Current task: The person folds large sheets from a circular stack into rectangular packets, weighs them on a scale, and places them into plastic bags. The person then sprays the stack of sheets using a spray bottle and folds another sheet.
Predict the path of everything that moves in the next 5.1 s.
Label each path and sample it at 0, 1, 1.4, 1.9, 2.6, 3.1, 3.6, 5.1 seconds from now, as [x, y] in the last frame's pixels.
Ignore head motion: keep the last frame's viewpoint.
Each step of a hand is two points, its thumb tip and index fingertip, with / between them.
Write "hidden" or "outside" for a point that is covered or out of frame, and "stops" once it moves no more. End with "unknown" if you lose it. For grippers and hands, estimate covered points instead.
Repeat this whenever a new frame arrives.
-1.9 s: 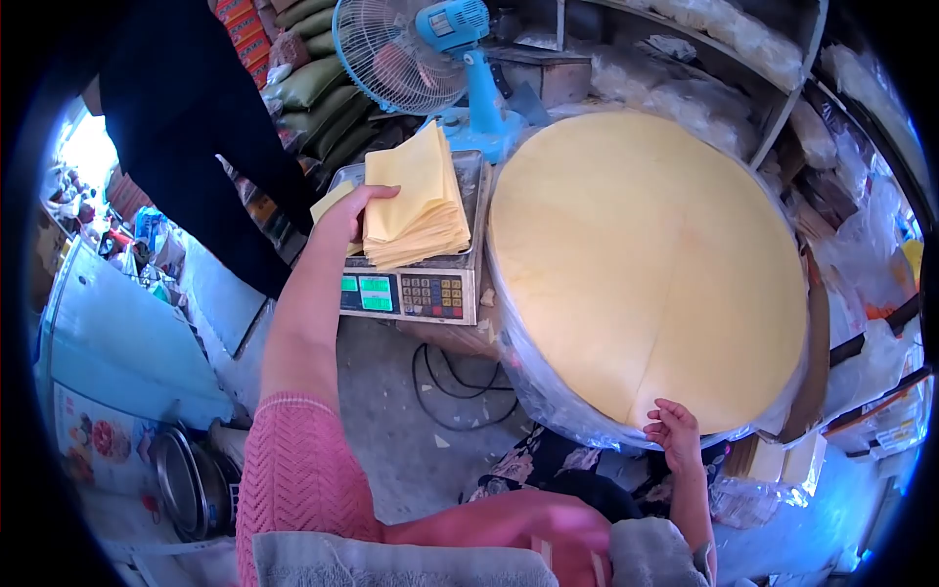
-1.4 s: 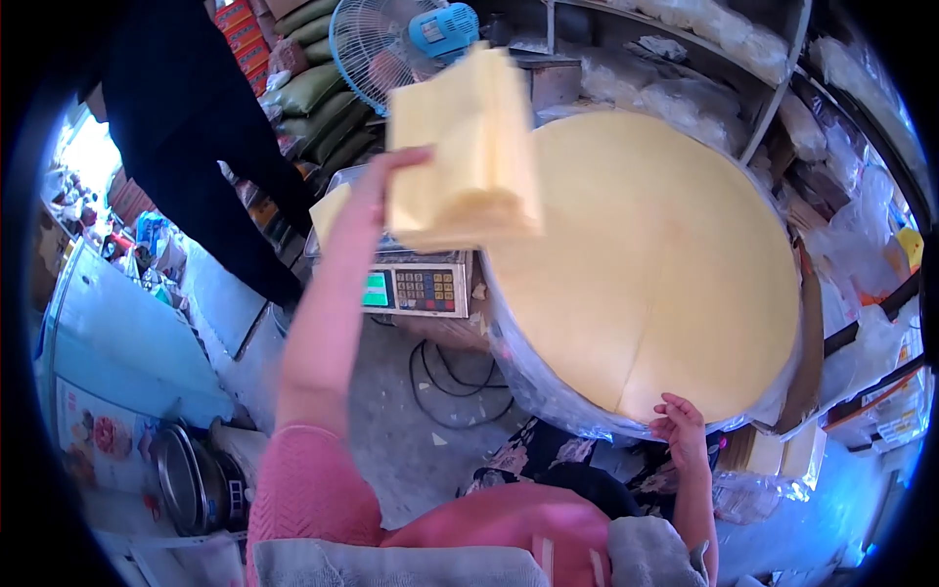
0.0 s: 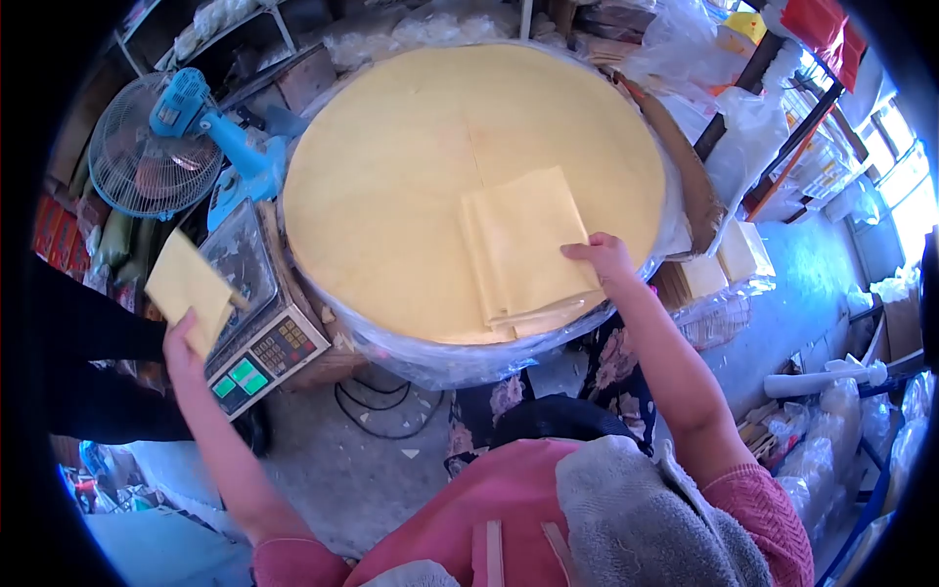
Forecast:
thin bunch of folded yellow sheets: [191, 289] [471, 275] [402, 317] [503, 281] [463, 271] [436, 264] [531, 254] hidden
folded yellow sheet: hidden [524, 244] [564, 235] [584, 235] [523, 255] hidden hidden hidden
folded yellow sheet: hidden hidden hidden hidden hidden [543, 248] [592, 204] hidden
left hand: [189, 314]/[188, 298] [427, 305]/[420, 283] [369, 347]/[365, 327] [467, 288]/[454, 266] [502, 262]/[496, 250] [388, 296]/[404, 275] [516, 258]/[513, 245] [512, 226]/[492, 201]
right hand: [567, 249]/[573, 247] [565, 250]/[583, 247] [594, 235]/[593, 229] [623, 243]/[611, 211] [563, 238]/[568, 229] [574, 249]/[582, 246] [630, 224]/[621, 199] [523, 223]/[533, 195]

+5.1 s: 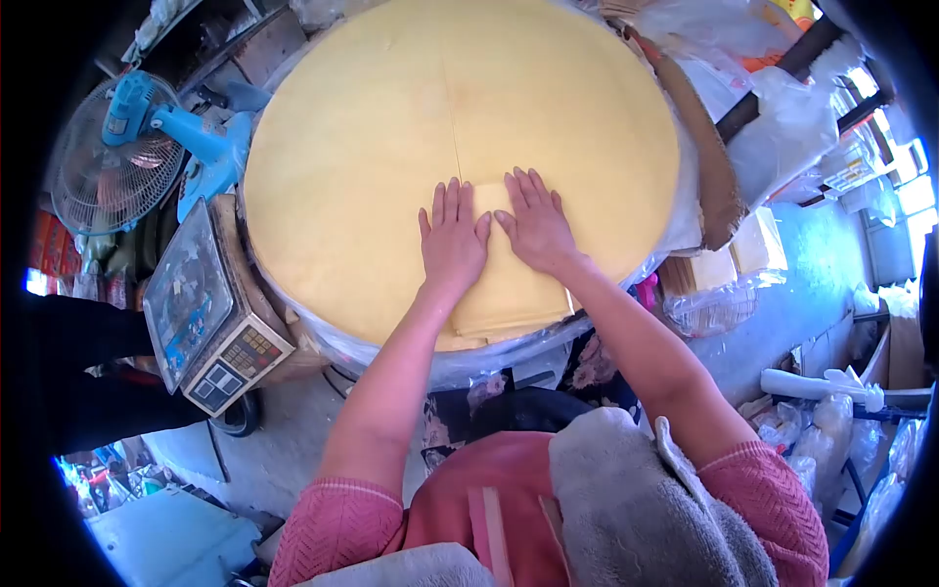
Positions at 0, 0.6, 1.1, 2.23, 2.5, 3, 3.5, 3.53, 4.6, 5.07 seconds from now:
clear plastic zip bag: hidden hidden hidden hidden [667, 50] [557, 431] [584, 400] [582, 454] [512, 450] [462, 329]
left hand: [486, 217]/[464, 185] [471, 288]/[431, 245] [540, 289]/[520, 239] [544, 291]/[523, 243] [569, 284]/[560, 222] unknown
right hand: [500, 214]/[514, 178] [585, 213]/[595, 194] [709, 82]/[715, 74] [704, 66]/[701, 68] [646, 86]/[650, 87] [549, 391]/[544, 385] [586, 398]/[582, 400] [578, 403]/[577, 403] [496, 418]/[502, 426] [544, 415]/[545, 411]

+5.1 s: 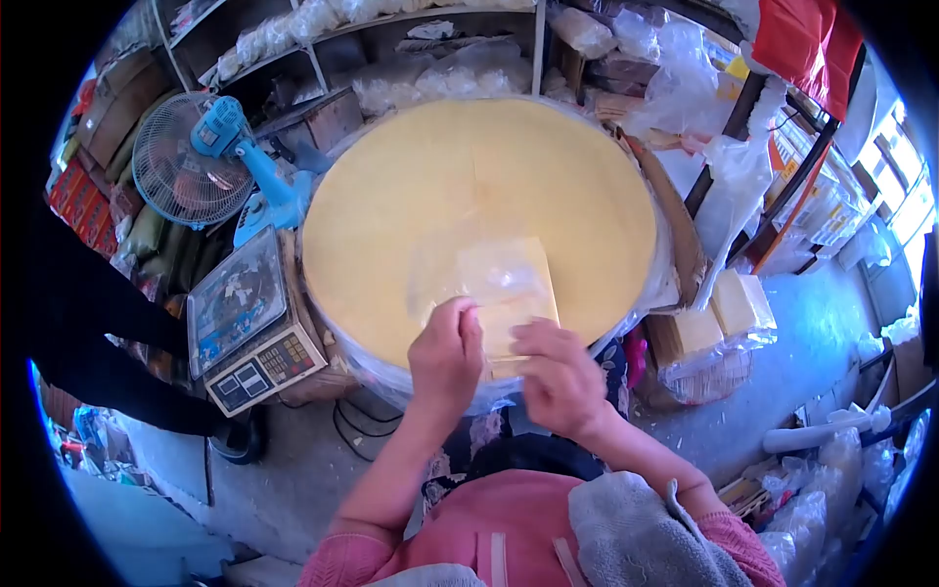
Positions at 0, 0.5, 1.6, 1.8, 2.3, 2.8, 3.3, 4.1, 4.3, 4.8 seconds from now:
thick stack of folded yellow sheets: [508, 296] [508, 296] [500, 307] [506, 318] [521, 362] [512, 349] [491, 360] stops
clear plastic zip bag: [477, 286] [524, 301] [396, 257] [398, 257] [425, 287] [430, 274] [402, 285] [410, 287] [425, 278] [444, 289]
left hand: [469, 315]/[465, 303] [551, 402]/[557, 382] [421, 297]/[417, 298] [419, 291]/[416, 292] [450, 316]/[448, 319] [467, 307]/[462, 293] [447, 295]/[449, 299] [477, 323]/[475, 315] [482, 329]/[485, 309] [452, 338]/[441, 315]
right hand: [525, 348]/[525, 334] [464, 305]/[517, 230] [516, 284]/[517, 289] [528, 297]/[521, 297] [539, 339]/[533, 324] [514, 323]/[515, 302] [493, 338]/[483, 304] [483, 324]/[483, 309] [482, 316]/[488, 298] [471, 311]/[495, 315]

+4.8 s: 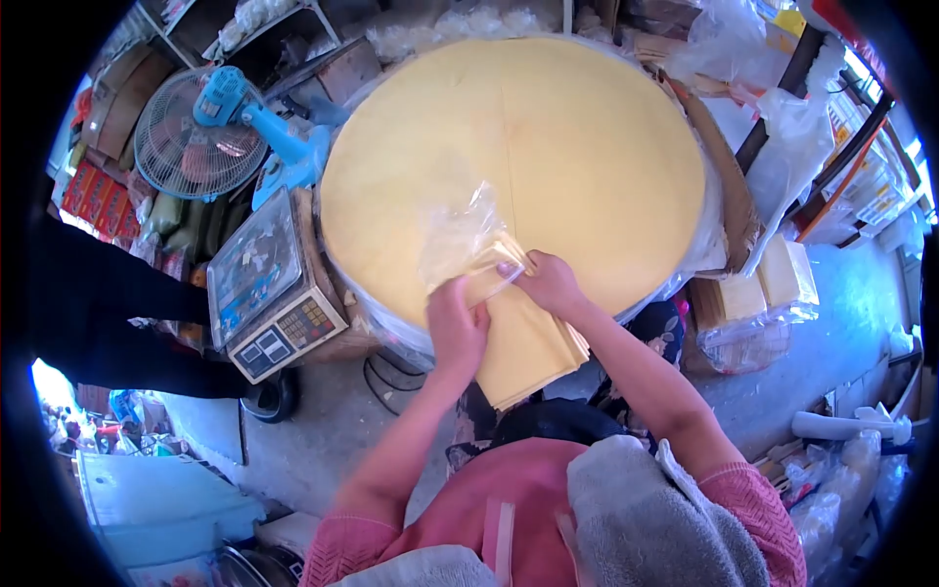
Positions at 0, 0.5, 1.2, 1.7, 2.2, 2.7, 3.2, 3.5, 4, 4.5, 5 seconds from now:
thick stack of folded yellow sheets: [521, 326] [518, 287] [551, 237] [540, 217] [541, 215] [541, 214] [539, 215] [542, 218] stops
clear plastic zip bag: [467, 247] [495, 173] [553, 173] [540, 162] [542, 151] [543, 153] [544, 151] [542, 154] [549, 157] stops
left hand: [475, 302]/[463, 277] [479, 258]/[479, 225] [524, 274]/[506, 236] [516, 237]/[487, 191] [500, 225]/[479, 190] [470, 221]/[477, 203] [472, 211]/[478, 199] [485, 210]/[477, 199] [491, 223]/[478, 198] [473, 216]/[475, 213] [483, 210]/[475, 200]
right hand: [497, 271]/[525, 274] [545, 245]/[530, 232] [556, 260]/[562, 227] [569, 229]/[577, 185] [571, 228]/[574, 197] [567, 225]/[568, 198] [564, 229]/[568, 200] [560, 229]/[565, 198] [562, 233]/[568, 202] [558, 229]/[563, 200] [556, 228]/[562, 200]

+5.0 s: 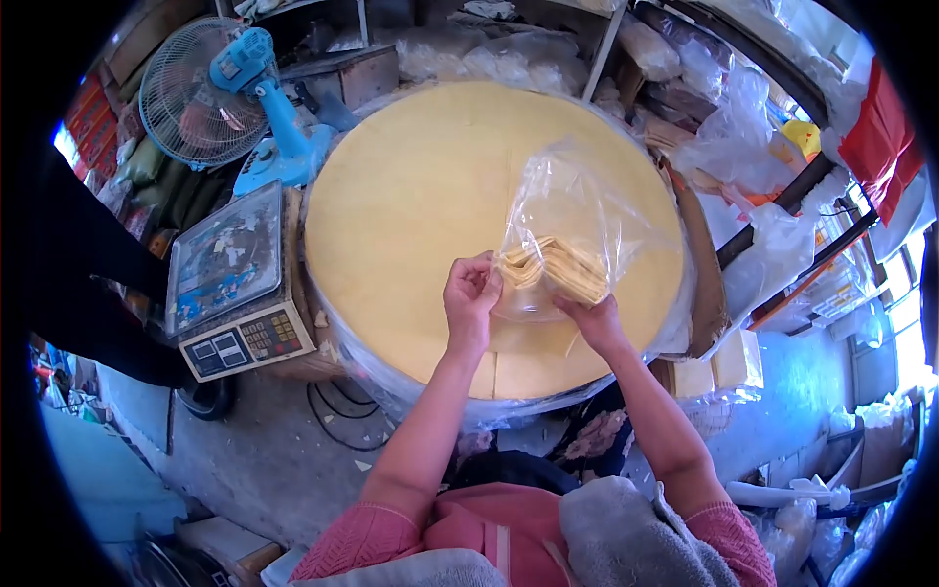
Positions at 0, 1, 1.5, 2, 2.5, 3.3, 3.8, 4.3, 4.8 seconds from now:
clear plastic zip bag: [569, 235] [564, 238] [557, 244] [555, 252] [547, 275] [543, 277] [545, 276] [543, 277] [534, 268]
left hand: [497, 272]/[490, 259] [499, 283]/[495, 264] [496, 303]/[483, 278] [510, 316]/[487, 273] [513, 310]/[497, 278] [506, 306]/[483, 273] [505, 302]/[484, 266] [511, 304]/[486, 271] [521, 314]/[500, 283]
right hand: [556, 300]/[565, 275] [554, 304]/[563, 278] [551, 302]/[560, 277] [559, 311]/[564, 287] [563, 308]/[565, 289] [570, 307]/[574, 287] [577, 300]/[579, 282] [583, 294]/[580, 284] [572, 294]/[570, 279]

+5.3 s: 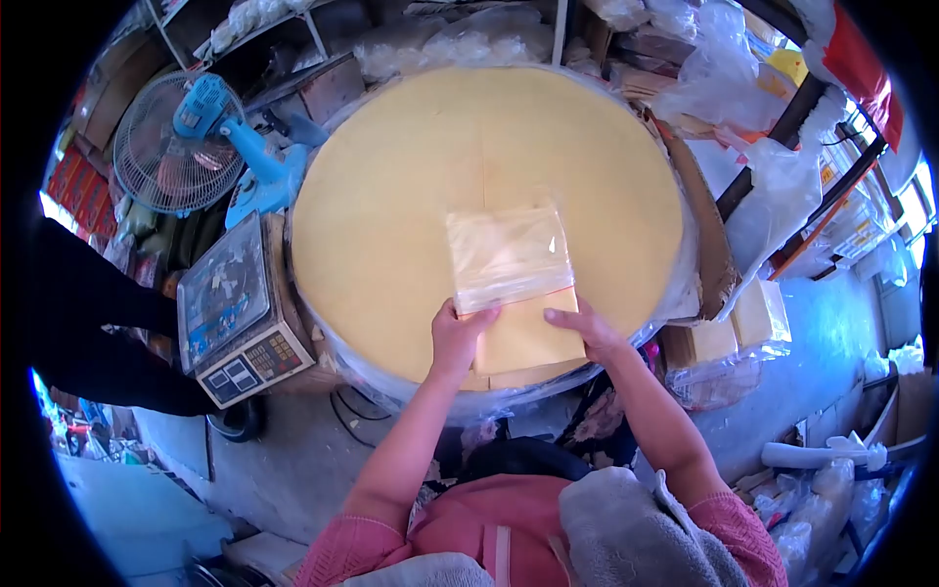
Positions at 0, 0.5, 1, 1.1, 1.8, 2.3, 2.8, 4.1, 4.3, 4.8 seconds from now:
thick stack of folded yellow sheets: [515, 291] [517, 315] [522, 320] [520, 321] [517, 316] [517, 299] [514, 258] [511, 271] [509, 269] [500, 240]
clear plastic zip bag: [509, 257] [508, 285] [508, 295] [507, 297] [506, 293] [512, 274] [514, 252] [510, 266] [509, 269] [501, 233]
left hand: [497, 309]/[484, 294] [505, 342]/[485, 329] [468, 320]/[457, 328] [433, 265]/[441, 257] [462, 283]/[442, 257] [503, 316]/[491, 300] [487, 286]/[468, 237] [490, 328]/[465, 318] [485, 335]/[466, 331] [426, 206]/[418, 183]
right hand: [547, 309]/[542, 289] [565, 320]/[551, 319] [551, 361]/[550, 389] [552, 363]/[546, 392] [565, 360]/[577, 378] [542, 313]/[551, 300] [539, 276]/[544, 243] [547, 315]/[566, 297] [553, 319]/[569, 308] [582, 182]/[581, 177]

